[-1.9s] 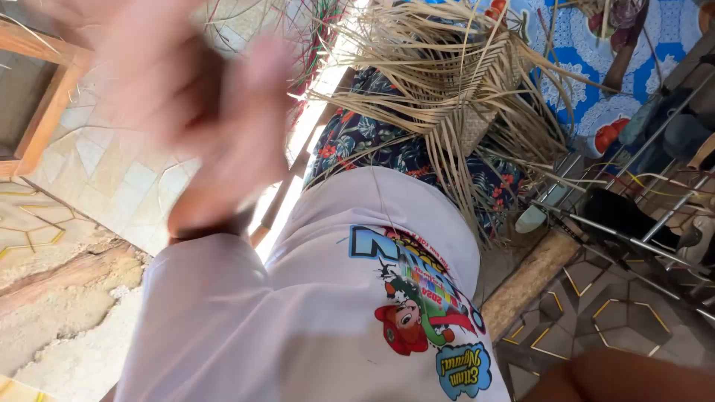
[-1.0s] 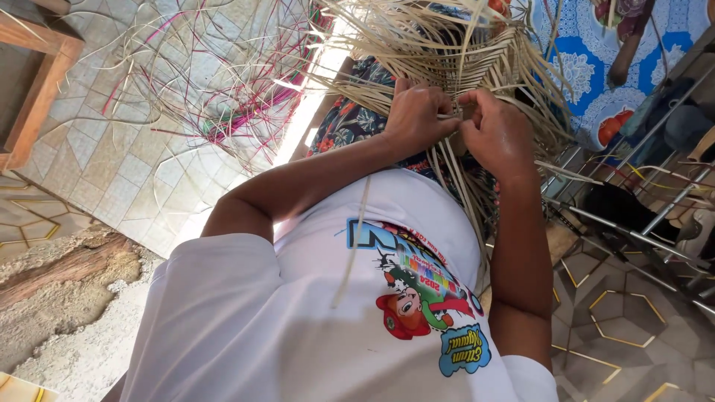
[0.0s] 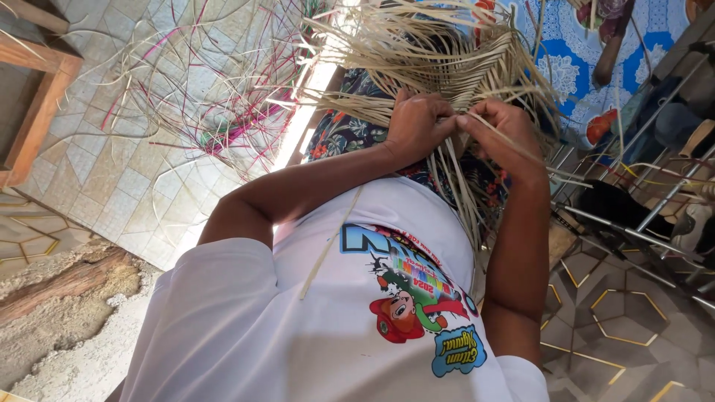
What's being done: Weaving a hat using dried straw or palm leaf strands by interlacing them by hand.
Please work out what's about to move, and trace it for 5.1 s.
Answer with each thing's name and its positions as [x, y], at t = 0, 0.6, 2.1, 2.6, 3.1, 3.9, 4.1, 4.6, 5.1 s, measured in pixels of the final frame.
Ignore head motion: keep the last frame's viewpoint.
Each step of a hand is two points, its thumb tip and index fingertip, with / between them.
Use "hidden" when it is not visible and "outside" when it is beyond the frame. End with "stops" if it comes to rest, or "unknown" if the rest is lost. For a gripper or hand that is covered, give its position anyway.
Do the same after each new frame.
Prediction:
partly woven straw hat: [469, 78] [478, 79] [479, 80] [479, 89] [482, 86] [473, 83] [474, 87] [481, 81] [478, 69]
left hand: [459, 111]/[454, 122] [464, 108]/[454, 123] [463, 112]/[456, 117] [470, 109]/[460, 119] [457, 104]/[443, 125] [453, 88]/[437, 96] [450, 109]/[438, 115] [453, 112]/[454, 115] [447, 115]/[447, 114]
right hand: [464, 119]/[465, 123] [477, 106]/[486, 113] [453, 128]/[442, 116] [309, 151]/[297, 154] [304, 187]/[292, 167] [486, 101]/[478, 115] [475, 116]/[477, 126] [498, 130]/[497, 131] [462, 105]/[450, 100]

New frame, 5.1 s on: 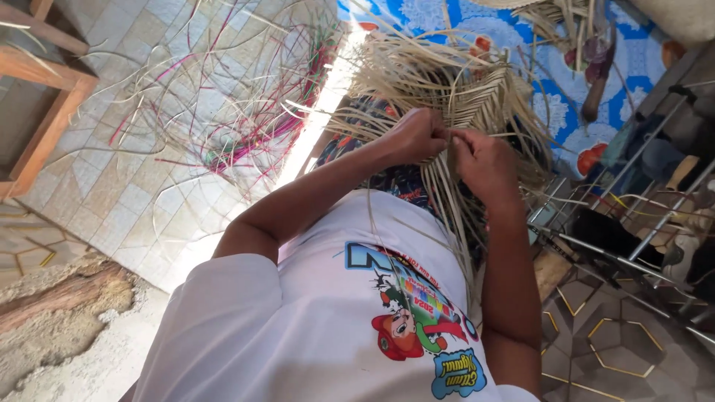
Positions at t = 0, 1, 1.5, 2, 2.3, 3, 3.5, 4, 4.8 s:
partly woven straw hat: [474, 106] [466, 119] [468, 117] [466, 119] [464, 109] [461, 104] [468, 117] stops
left hand: [445, 145]/[444, 145] [438, 146]/[429, 156] [442, 147]/[442, 154] [441, 148]/[443, 155] [445, 146]/[446, 153] [436, 145]/[432, 153] stops
right hand: [459, 137]/[448, 133] [511, 148]/[497, 162] [459, 169]/[456, 173] [457, 170]/[454, 179] [459, 128]/[453, 136] [453, 121]/[467, 136] [475, 166]/[469, 181] [452, 164]/[450, 171] [491, 117]/[496, 130]

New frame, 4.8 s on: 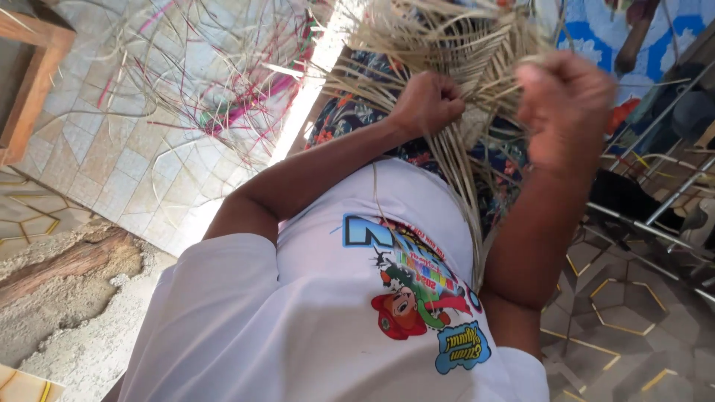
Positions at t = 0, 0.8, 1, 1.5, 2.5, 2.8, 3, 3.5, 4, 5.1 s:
partly woven straw hat: [485, 76] [486, 61] [482, 60] [481, 69] [481, 83] [482, 69] [483, 67] [485, 71] [489, 66] [483, 61]
left hand: [450, 107]/[448, 118] [455, 107]/[455, 114] [454, 103]/[443, 111] [466, 100]/[452, 115] [440, 3]/[430, 35] [469, 102]/[447, 111] [462, 93]/[437, 127] [449, 85]/[442, 93] [464, 89]/[460, 95] [461, 99]/[465, 93]
right hand: [517, 72]/[522, 88] [467, 78]/[488, 100] [473, 98]/[480, 97] outside [448, 148]/[466, 170] [477, 117]/[481, 123] [467, 120]/[471, 98] [470, 119]/[470, 97] [473, 112]/[467, 85] [480, 94]/[471, 89]

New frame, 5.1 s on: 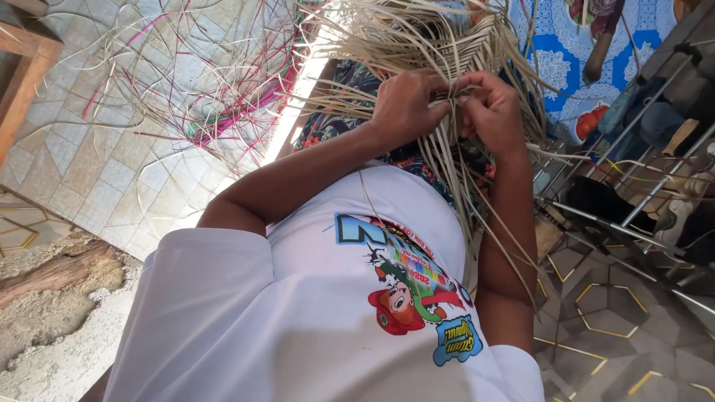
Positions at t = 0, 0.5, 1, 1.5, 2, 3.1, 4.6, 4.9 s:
partly woven straw hat: [465, 65] [470, 60] [471, 64] [475, 74] [468, 72] [499, 93] [519, 93] [510, 87]
left hand: [444, 100]/[448, 95] [456, 99]/[449, 94] [451, 105]/[448, 116] [453, 94]/[437, 110] [430, 79]/[432, 86] [466, 120]/[453, 123] unknown
right hand: [462, 96]/[454, 91] [461, 93]/[464, 97] [427, 80]/[433, 87] [319, 161]/[332, 171] [478, 117]/[480, 146] [515, 134]/[505, 147] [520, 111]/[514, 113] [510, 110]/[507, 118]

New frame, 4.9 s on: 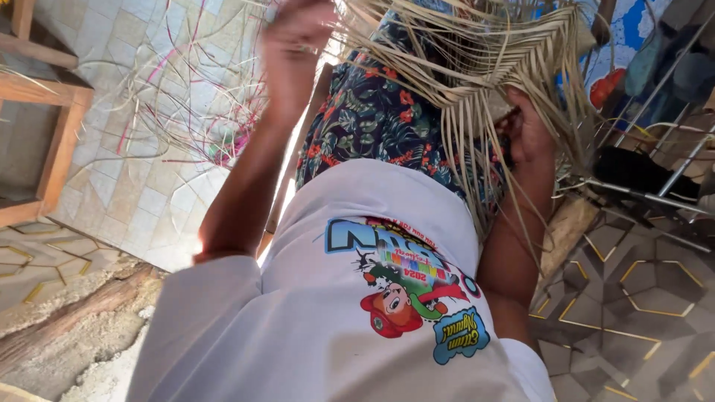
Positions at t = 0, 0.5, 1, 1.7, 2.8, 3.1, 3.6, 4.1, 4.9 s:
partly woven straw hat: [508, 69] [516, 72] [506, 63] [499, 57] [499, 65] [500, 59] [503, 57] [503, 64] [504, 66]
left hand: [327, 28]/[333, 34] [462, 92]/[450, 98] [456, 94]/[452, 99] [461, 94]/[449, 101] [454, 103]/[449, 111] [460, 102]/[455, 109] [457, 101]/[454, 108] [453, 104]/[444, 112] [473, 103]/[466, 114]
right hand: [511, 93]/[510, 101] [500, 106]/[495, 118] [509, 101]/[497, 122] [468, 85]/[469, 83] [468, 122]/[470, 131] [479, 78]/[480, 96] [477, 77]/[481, 72] [457, 131]/[460, 141] [484, 93]/[483, 95]

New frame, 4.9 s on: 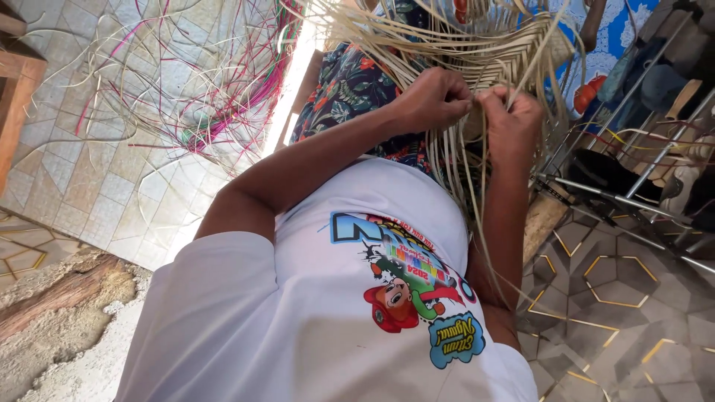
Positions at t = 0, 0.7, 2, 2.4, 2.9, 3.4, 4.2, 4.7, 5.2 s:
partly woven straw hat: [503, 67] [498, 64] [492, 58] [487, 52] [489, 59] [492, 62] [497, 67] [490, 73] [498, 73]
left hand: [470, 103]/[462, 114] [457, 94]/[467, 102] [458, 94]/[460, 100] [460, 88]/[456, 99] [460, 90]/[451, 103] [470, 90]/[455, 101] [465, 105]/[448, 114] [467, 104]/[448, 111] [470, 107]/[453, 111]
right hand: [482, 94]/[481, 95] [478, 110]/[481, 91] [473, 84]/[474, 81] [474, 74]/[478, 77] outside [465, 130]/[463, 132] outside [645, 10]/[629, 14] [478, 138]/[478, 132]

